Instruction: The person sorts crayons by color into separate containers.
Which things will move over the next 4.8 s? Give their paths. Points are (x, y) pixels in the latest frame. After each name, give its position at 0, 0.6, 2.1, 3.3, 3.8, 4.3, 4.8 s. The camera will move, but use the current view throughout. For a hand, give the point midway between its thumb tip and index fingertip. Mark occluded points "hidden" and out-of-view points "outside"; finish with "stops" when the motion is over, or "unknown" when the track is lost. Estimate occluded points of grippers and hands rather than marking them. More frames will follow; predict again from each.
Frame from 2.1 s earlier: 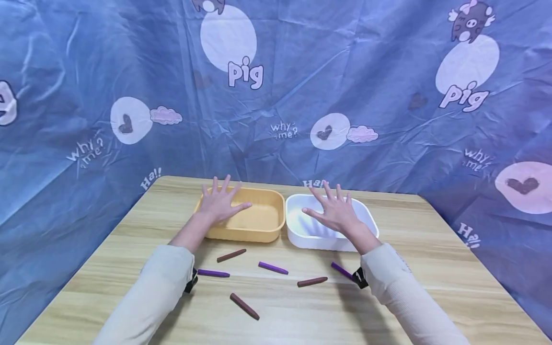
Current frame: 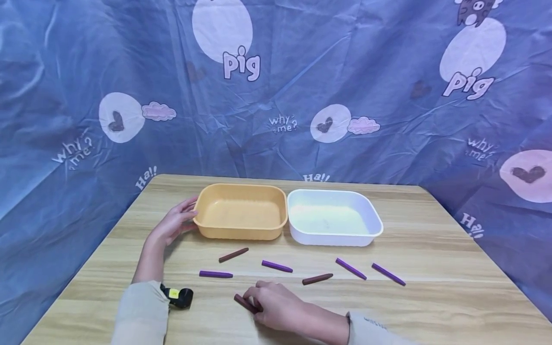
brown crayon: (248, 306) (258, 279) (247, 209) (246, 210) (247, 213) stops
right hand: (254, 313) (265, 283) (256, 208) (252, 210) (254, 211) (255, 209) (252, 223)

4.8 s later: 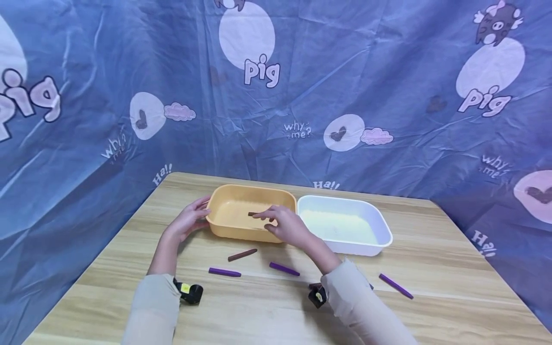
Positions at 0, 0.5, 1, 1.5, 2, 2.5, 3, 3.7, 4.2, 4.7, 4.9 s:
brown crayon: (242, 254) (242, 254) (243, 255) (242, 254) (243, 255) (245, 245) (254, 223) (257, 211) (259, 214) stops
right hand: (264, 224) (252, 251) (251, 255) (251, 255) (252, 255) (256, 245) (264, 224) (267, 212) (267, 216) (262, 219) (268, 213)

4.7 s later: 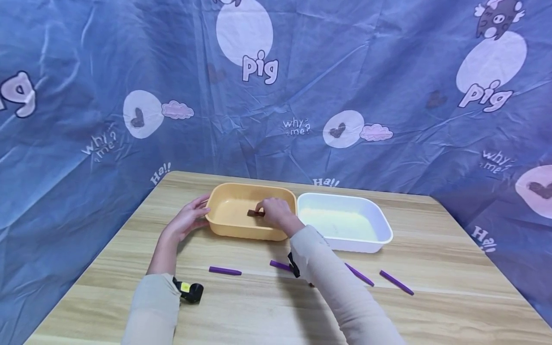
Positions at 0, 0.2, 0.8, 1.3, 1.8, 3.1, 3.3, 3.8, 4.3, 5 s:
brown crayon: (319, 285) (319, 285) (319, 285) (319, 285) (319, 285) (326, 279) (326, 273) (319, 259) (309, 243) (290, 221)
right hand: (262, 217) (267, 211) (276, 209) (302, 227) (330, 263) (338, 281) (336, 275) (329, 261) (321, 244) (302, 223)

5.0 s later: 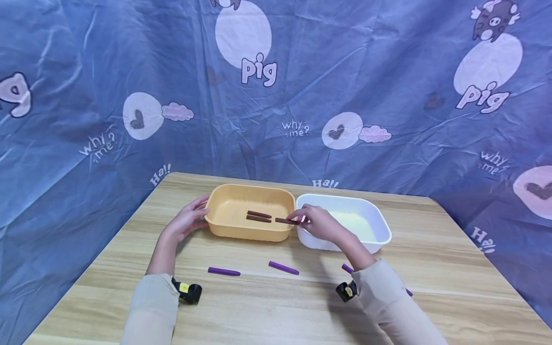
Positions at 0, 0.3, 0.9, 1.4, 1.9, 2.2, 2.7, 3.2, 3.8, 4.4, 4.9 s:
brown crayon: (288, 221) (279, 213) (263, 198) (261, 203) (259, 208) stops
left hand: (211, 205) (211, 204) (210, 202) (211, 202) (211, 203) (211, 202) (211, 202) (207, 193) (222, 198) (227, 251) (229, 274)
right hand: (300, 223) (291, 214) (275, 200) (271, 205) (269, 209) (269, 207) (282, 198) (326, 204) (387, 214) (394, 224) (394, 223)

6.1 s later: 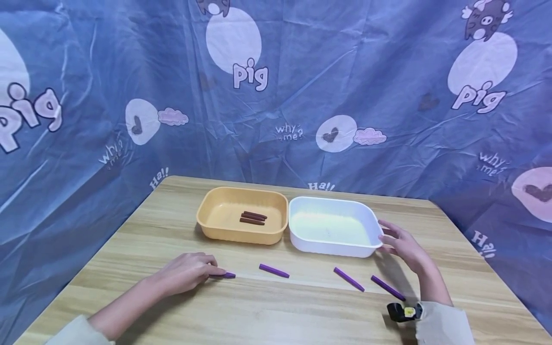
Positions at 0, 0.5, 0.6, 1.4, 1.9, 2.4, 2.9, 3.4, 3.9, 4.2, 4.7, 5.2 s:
purple crayon: (221, 275) (236, 264) (240, 262) (272, 240) (295, 227) (307, 218) (316, 216) (322, 219) (324, 222) stops
left hand: (220, 276) (234, 267) (238, 264) (272, 239) (293, 228) (307, 216) (319, 215) (325, 219) (329, 221) (329, 222) (320, 218) (302, 227)

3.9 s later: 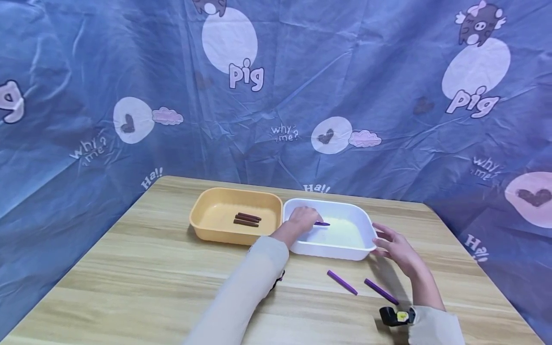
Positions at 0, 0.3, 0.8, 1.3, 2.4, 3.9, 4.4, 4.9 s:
purple crayon: (268, 273) (268, 273) (268, 273) (268, 273) (269, 273) (292, 252) (307, 236) (313, 231)
left hand: (324, 223) (324, 224) (315, 219) (295, 229) (272, 277) (291, 252) (306, 238) (315, 230)

